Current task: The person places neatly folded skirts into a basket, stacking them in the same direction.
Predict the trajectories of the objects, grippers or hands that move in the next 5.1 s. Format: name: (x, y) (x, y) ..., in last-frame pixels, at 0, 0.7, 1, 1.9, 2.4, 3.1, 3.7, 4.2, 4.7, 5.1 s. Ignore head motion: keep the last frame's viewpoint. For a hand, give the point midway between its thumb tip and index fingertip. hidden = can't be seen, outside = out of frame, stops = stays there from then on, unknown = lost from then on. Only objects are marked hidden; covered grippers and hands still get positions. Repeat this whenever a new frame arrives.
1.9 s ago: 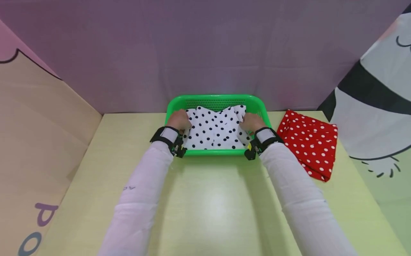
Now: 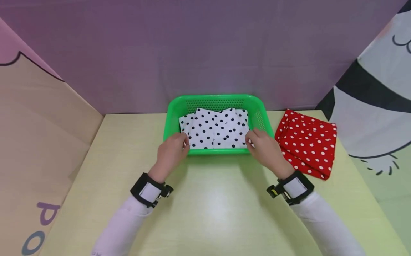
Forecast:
red skirt with white polka dots: (306, 143) (306, 143) (306, 143) (305, 141) (303, 146) (294, 165) (284, 176) (269, 184) (255, 190) (252, 190)
left hand: (188, 145) (183, 168) (186, 172) (197, 176) (199, 178) (213, 181) (224, 184) (232, 191) (233, 198) (229, 201)
right hand: (248, 141) (263, 164) (270, 163) (301, 163) (296, 171) (280, 185) (268, 196) (251, 204) (235, 211) (241, 201)

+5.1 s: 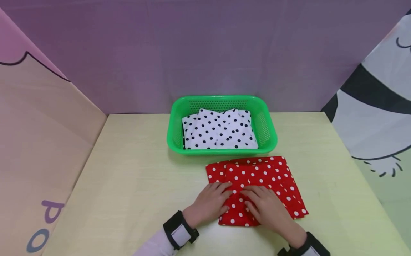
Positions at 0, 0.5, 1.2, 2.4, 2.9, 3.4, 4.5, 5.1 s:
red skirt with white polka dots: (256, 191) (242, 193) (228, 193) (219, 192) (219, 192) (219, 192) (219, 193) (221, 194)
left hand: (232, 201) (221, 202) (205, 202) (189, 191) (185, 187) (186, 188) stops
right hand: (244, 201) (272, 187) (260, 193) (253, 185) (256, 184) (254, 184) (252, 187) (255, 188)

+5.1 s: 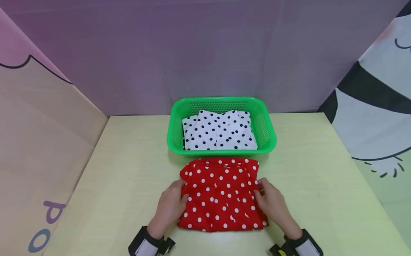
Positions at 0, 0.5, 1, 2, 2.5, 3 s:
red skirt with white polka dots: (221, 195) (222, 193) (223, 187) (223, 183) (223, 179) (223, 179)
left hand: (189, 189) (189, 191) (190, 186) (189, 182) (189, 176) (189, 175)
right hand: (255, 189) (257, 189) (258, 183) (259, 179) (258, 173) (258, 171)

